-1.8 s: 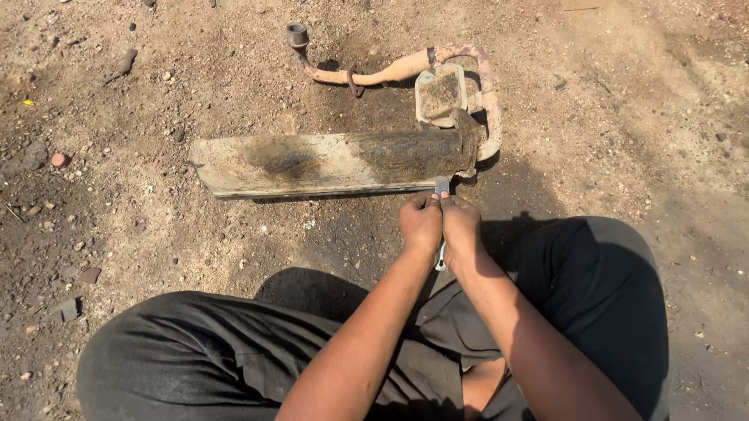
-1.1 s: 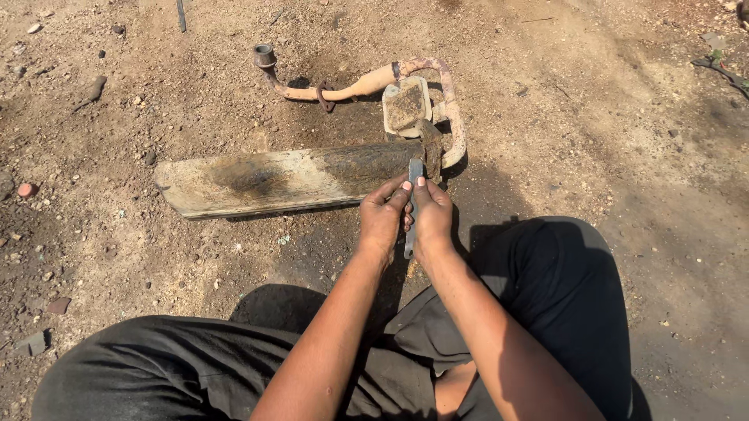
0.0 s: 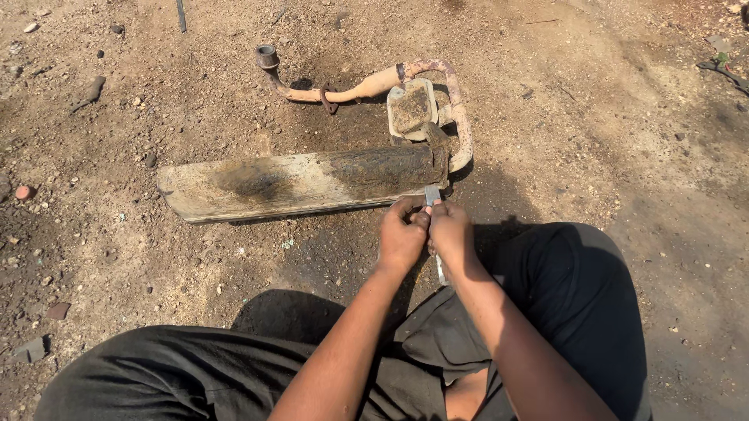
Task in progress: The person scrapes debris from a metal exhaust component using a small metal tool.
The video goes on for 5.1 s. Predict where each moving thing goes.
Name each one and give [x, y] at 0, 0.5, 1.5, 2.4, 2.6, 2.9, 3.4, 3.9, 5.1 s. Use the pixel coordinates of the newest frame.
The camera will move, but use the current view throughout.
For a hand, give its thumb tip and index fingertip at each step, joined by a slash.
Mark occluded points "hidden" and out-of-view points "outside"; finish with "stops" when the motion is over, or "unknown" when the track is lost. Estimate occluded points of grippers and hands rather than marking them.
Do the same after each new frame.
small flat metal scraper blade: [434, 225] [437, 235] [389, 193] [354, 190] [355, 188] [378, 192] [336, 201] [328, 196] [282, 194]
left hand: [426, 208]/[427, 195] [427, 214]/[425, 203] [381, 195]/[384, 193] [297, 201]/[280, 193] [168, 168]/[145, 161] [152, 159]/[151, 162] [158, 140]/[191, 158] [160, 145]/[182, 162] [152, 156]/[169, 159]
right hand: [437, 197]/[425, 209] [435, 205]/[426, 218] [393, 202]/[392, 206] [372, 199]/[375, 192] [363, 195]/[367, 191] [381, 193]/[392, 183] [345, 206]/[359, 208] [338, 201]/[348, 204] [297, 206]/[303, 205]

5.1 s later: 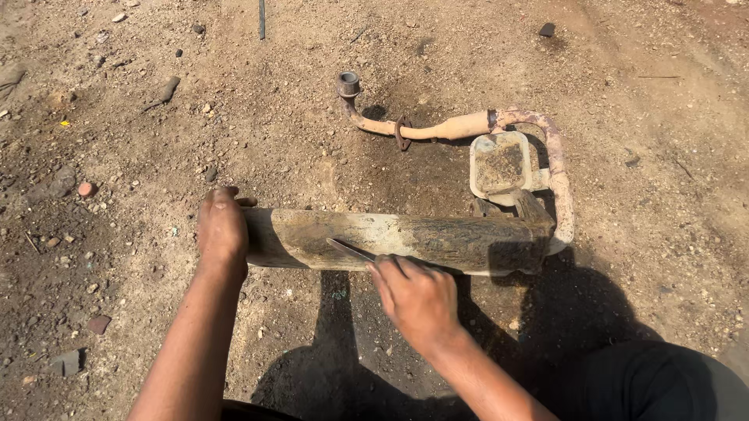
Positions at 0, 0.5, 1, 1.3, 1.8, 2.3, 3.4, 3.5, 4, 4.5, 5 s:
small flat metal scraper blade: [359, 253] [369, 215] [416, 229] [539, 228] [326, 200] [375, 208] [293, 220] [314, 226] [283, 207] [287, 210] [265, 210]
left hand: [219, 189]/[235, 189] [218, 184]/[234, 182] [249, 184]/[250, 184] [234, 183]/[256, 186] [177, 175]/[203, 166] [187, 178]/[215, 170] [200, 178]/[228, 172] [201, 177]/[231, 169] [205, 178]/[237, 171] [199, 175]/[235, 167] [193, 178]/[224, 168]
right hand: [376, 272]/[381, 268] [385, 233]/[391, 238] [440, 247]/[450, 251] [545, 243]/[549, 266] [341, 230]/[355, 240] [385, 210]/[402, 238] [298, 234]/[317, 253] [324, 240]/[340, 259] [288, 230]/[304, 248] [302, 235]/[317, 247] [269, 232]/[285, 242]

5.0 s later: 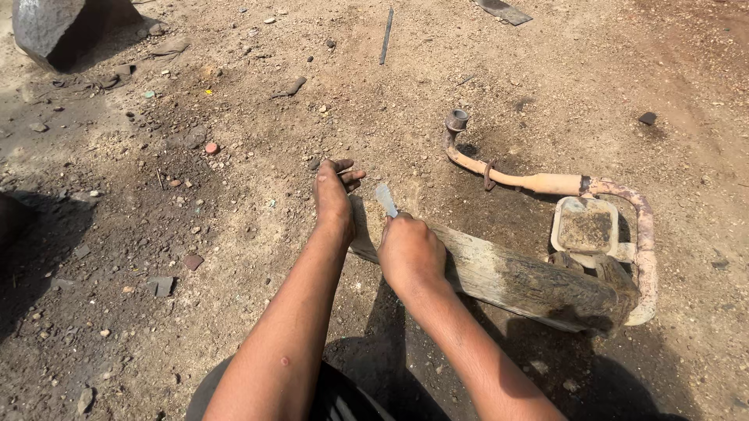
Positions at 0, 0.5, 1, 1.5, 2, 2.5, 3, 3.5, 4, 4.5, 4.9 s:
small flat metal scraper blade: [389, 205] [383, 212] [376, 217] [375, 228] [417, 228] [458, 238] [372, 231] [374, 235] [393, 243] stops
right hand: [388, 225]/[395, 237] [384, 229]/[393, 244] [377, 234]/[388, 248] [381, 245]/[386, 259] [413, 246]/[415, 263] [451, 251]/[450, 267] [379, 248]/[384, 259] [373, 254]/[381, 265] [395, 265]/[397, 276] [384, 266]/[387, 276] [387, 262]/[390, 272]

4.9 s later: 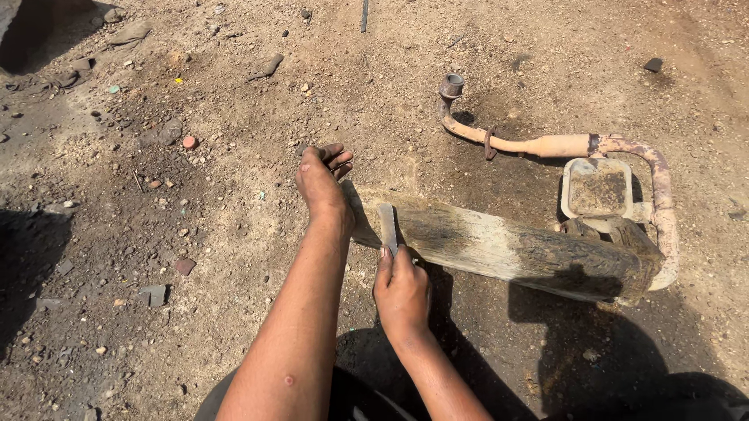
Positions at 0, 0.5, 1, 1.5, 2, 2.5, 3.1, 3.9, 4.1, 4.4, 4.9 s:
small flat metal scraper blade: [389, 233] [377, 225] [405, 240] [431, 258] [420, 255] [455, 258] [415, 247] [421, 266] [433, 254] [352, 242] [365, 232]
right hand: [387, 251]/[391, 261] [378, 244]/[382, 257] [390, 253]/[392, 264] [418, 267]/[410, 273] [419, 268]/[414, 277] [451, 254]/[425, 271] [402, 252]/[391, 263] [406, 275]/[393, 287] [417, 256]/[402, 267] [345, 249]/[336, 253] [359, 252]/[358, 262]

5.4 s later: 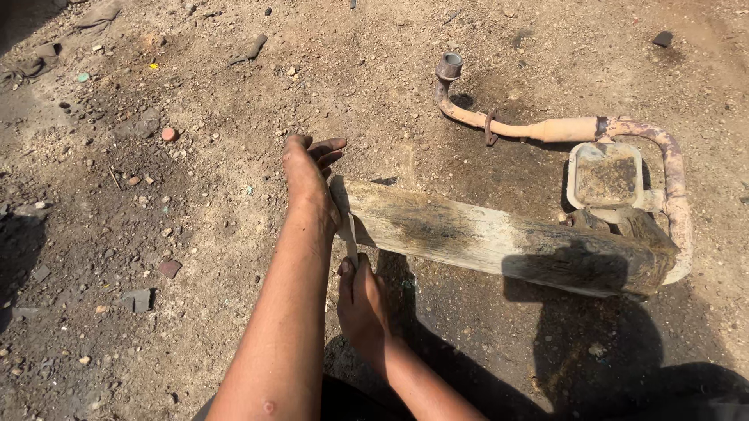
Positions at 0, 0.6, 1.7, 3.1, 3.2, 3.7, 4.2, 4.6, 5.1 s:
small flat metal scraper blade: [351, 243] [354, 278] [330, 273] [362, 249] [362, 248] [384, 249] [366, 256] [327, 260] [336, 233]
left hand: [300, 142]/[313, 141] [304, 141]/[319, 139] [245, 88]/[289, 94] [358, 131]/[339, 168] [357, 133]/[339, 173] [354, 134]/[338, 172] [356, 136]/[340, 170] [352, 137]/[340, 171] [349, 138]/[338, 177]
right hand: [348, 274]/[349, 283] [360, 292]/[355, 294] [359, 283]/[353, 292] [378, 285]/[383, 261] [371, 280]/[368, 277] [384, 267]/[383, 269] [368, 277]/[364, 275] [338, 289]/[336, 291] [341, 276]/[344, 271]

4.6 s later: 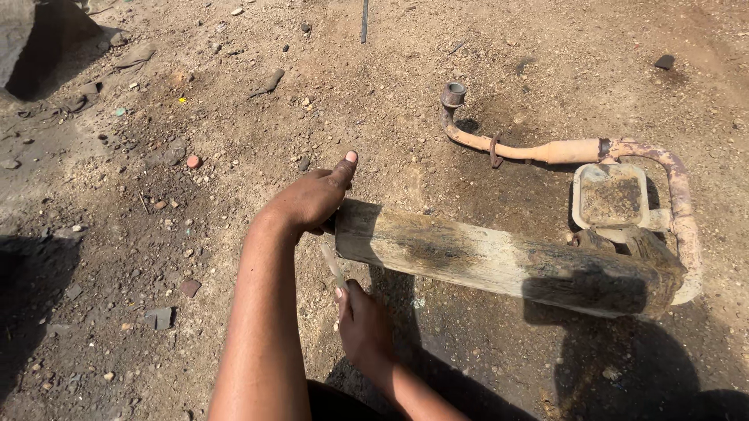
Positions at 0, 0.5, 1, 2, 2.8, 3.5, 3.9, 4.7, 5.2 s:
small flat metal scraper blade: [336, 271] [345, 245] [359, 260] [451, 212] [459, 207] [478, 221] [430, 206] [442, 219] [412, 203]
left hand: [355, 153]/[346, 185] [353, 153]/[344, 191] [348, 148]/[347, 186] [358, 152]/[343, 182] [347, 135]/[343, 174] [342, 134]/[343, 185] [347, 146]/[339, 190] [345, 152]/[341, 184] [336, 149]/[347, 176]
right hand: [347, 300]/[345, 302] [350, 287]/[353, 282] [371, 288]/[377, 277] [469, 201]/[509, 209] [481, 190]/[514, 200] [495, 208]/[533, 234] [454, 192]/[490, 216] [464, 206]/[502, 224] [425, 197]/[460, 205]

